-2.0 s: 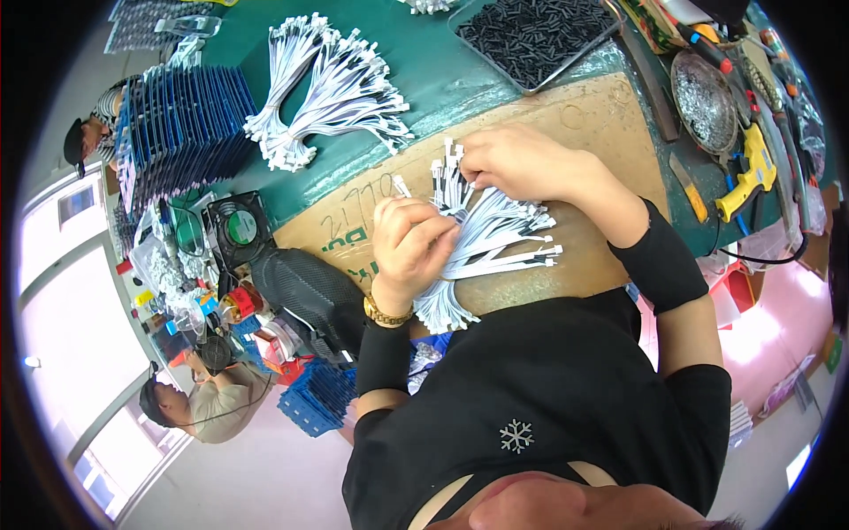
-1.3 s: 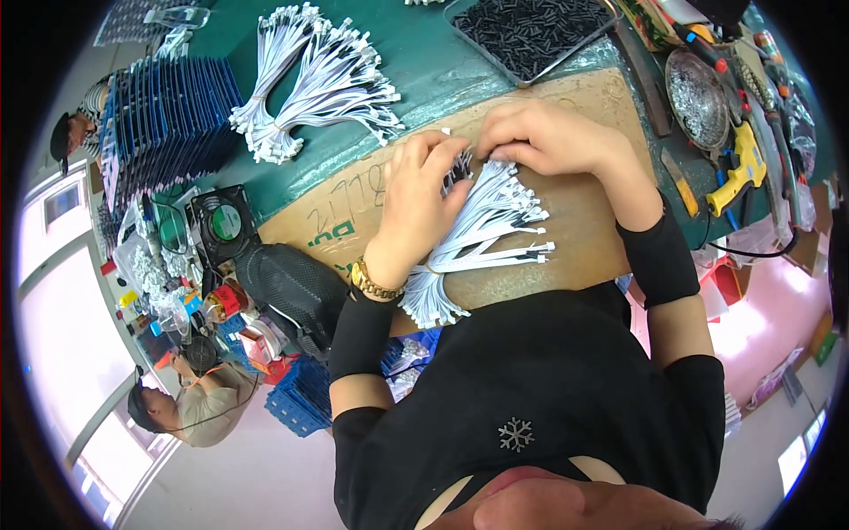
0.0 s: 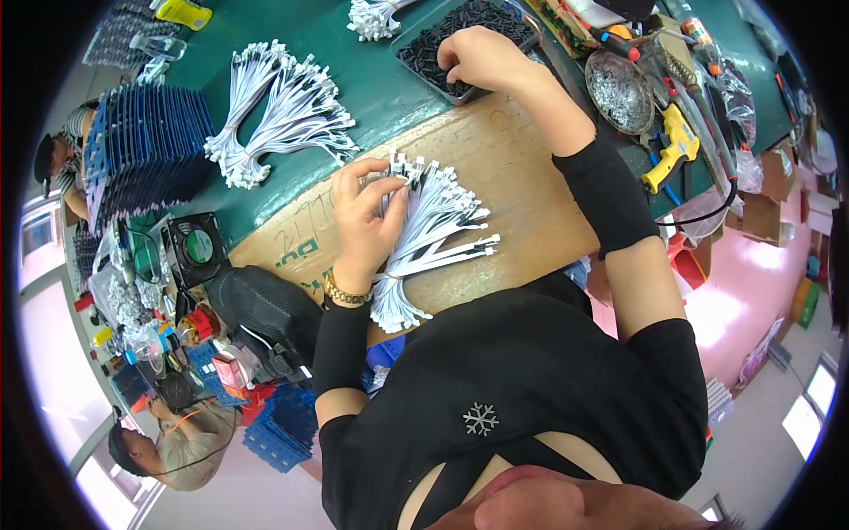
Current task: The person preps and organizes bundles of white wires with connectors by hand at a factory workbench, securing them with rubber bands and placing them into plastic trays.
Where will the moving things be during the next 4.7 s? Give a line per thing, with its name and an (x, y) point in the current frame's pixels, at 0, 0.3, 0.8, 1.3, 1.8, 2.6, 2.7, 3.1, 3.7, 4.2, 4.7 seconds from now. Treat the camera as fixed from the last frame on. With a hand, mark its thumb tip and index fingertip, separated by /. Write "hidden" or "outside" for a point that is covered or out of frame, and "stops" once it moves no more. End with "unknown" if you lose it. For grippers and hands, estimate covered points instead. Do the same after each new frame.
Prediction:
left hand: (399, 192)/(399, 186) (391, 188)/(387, 182) (394, 183)/(392, 178) (390, 179)/(388, 175) (387, 179)/(386, 177) (391, 183)/(387, 180) stops
right hand: (451, 79)/(448, 65) (456, 64)/(452, 55) (467, 43)/(461, 37) (420, 110)/(413, 104) (393, 160)/(386, 157) (401, 163)/(396, 160) (402, 160)/(397, 158) (403, 159)/(398, 156) (406, 162)/(395, 162) (402, 171)/(395, 168) (449, 65)/(441, 53)

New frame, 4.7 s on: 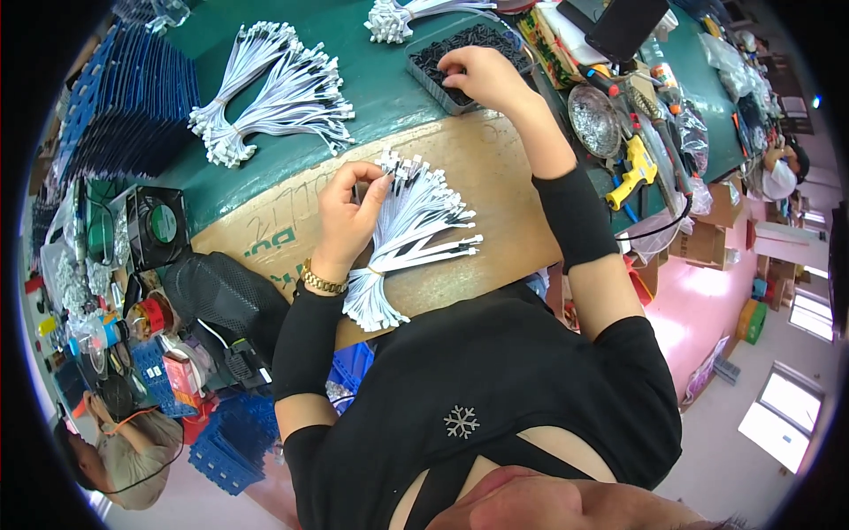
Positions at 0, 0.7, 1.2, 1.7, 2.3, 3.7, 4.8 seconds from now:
left hand: (384, 180)/(379, 178) (386, 180)/(382, 178) (388, 180)/(383, 178) (389, 181)/(382, 177) (391, 182)/(349, 137) (411, 203)/(393, 196) (405, 193)/(391, 192)
right hand: (446, 80)/(441, 67) (404, 141)/(400, 133) (401, 169)/(395, 160) (403, 171)/(397, 164) (395, 174)/(392, 164) (409, 183)/(404, 174) (408, 182)/(400, 169)

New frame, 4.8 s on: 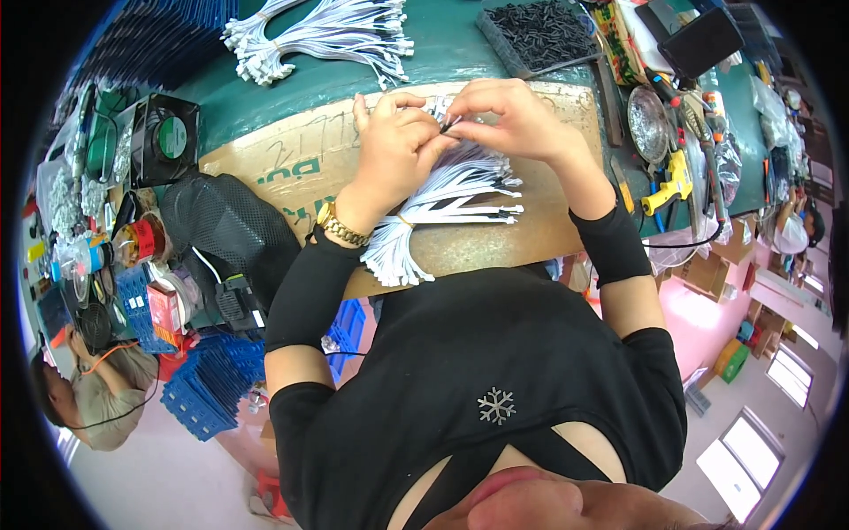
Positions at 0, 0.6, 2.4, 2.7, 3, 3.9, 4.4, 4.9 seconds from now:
left hand: (452, 145)/(436, 141) (440, 145)/(427, 113) (446, 151)/(443, 144) stops
right hand: (459, 134)/(453, 119) (474, 131)/(477, 114) (484, 117)/(485, 114) (475, 131)/(474, 123) (476, 132)/(474, 126) (514, 47)/(515, 34) (510, 60)/(508, 53) (471, 124)/(465, 119)

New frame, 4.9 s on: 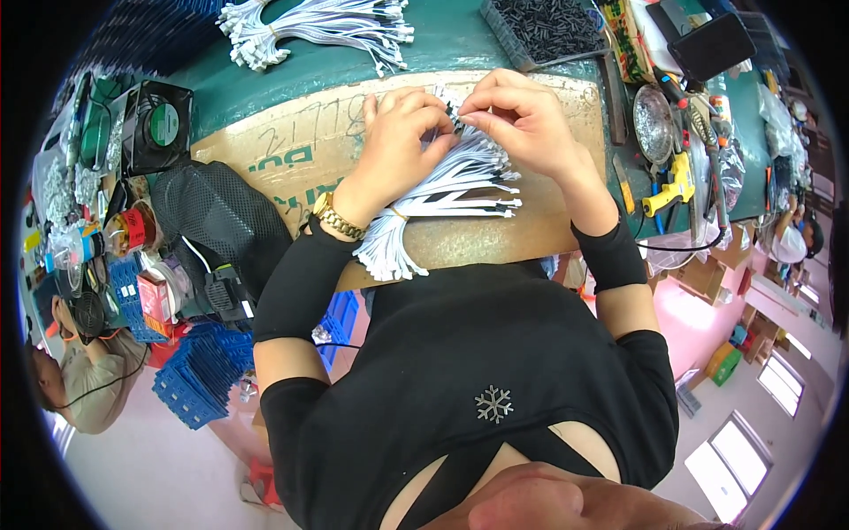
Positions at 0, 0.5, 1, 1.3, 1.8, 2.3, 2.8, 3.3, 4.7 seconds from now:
left hand: (451, 141)/(444, 135) (451, 141)/(445, 132) (450, 140)/(446, 134) (449, 141)/(448, 135) (451, 141)/(446, 135) (460, 139)/(450, 132) (459, 145)/(452, 131) (452, 136)/(449, 126) (433, 138)/(442, 96)
right hand: (473, 115)/(467, 109) (470, 125)/(462, 115) (466, 138)/(462, 129) (473, 136)/(466, 127) (473, 133)/(465, 127) (466, 124)/(462, 116) (469, 121)/(471, 117) (461, 122)/(461, 115) (466, 127)/(468, 118)

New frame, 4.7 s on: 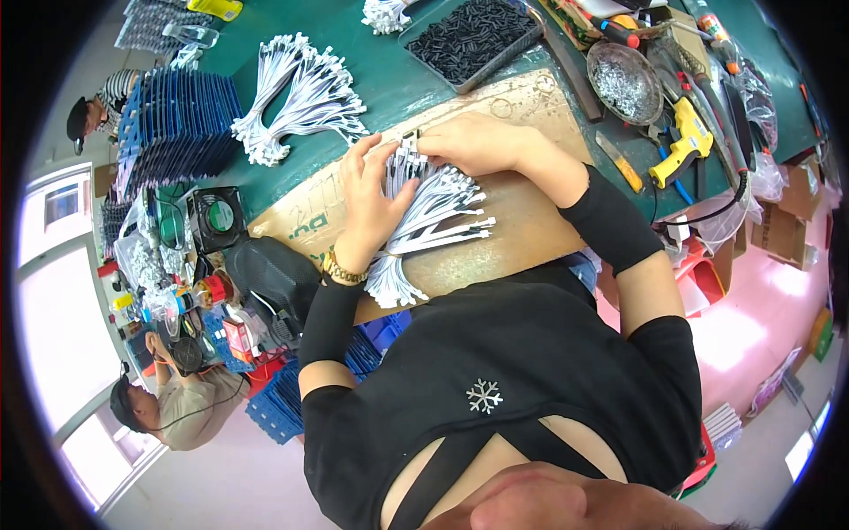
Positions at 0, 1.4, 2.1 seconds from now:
rubber-banded bundle of white wires with black sleeves: (414, 225) (431, 239) (421, 235)
left hand: (411, 182)/(398, 148) (438, 184)/(434, 173) (445, 217)/(442, 205)
right hand: (439, 162)/(438, 154) (488, 212)/(483, 208) (482, 212)/(477, 205)

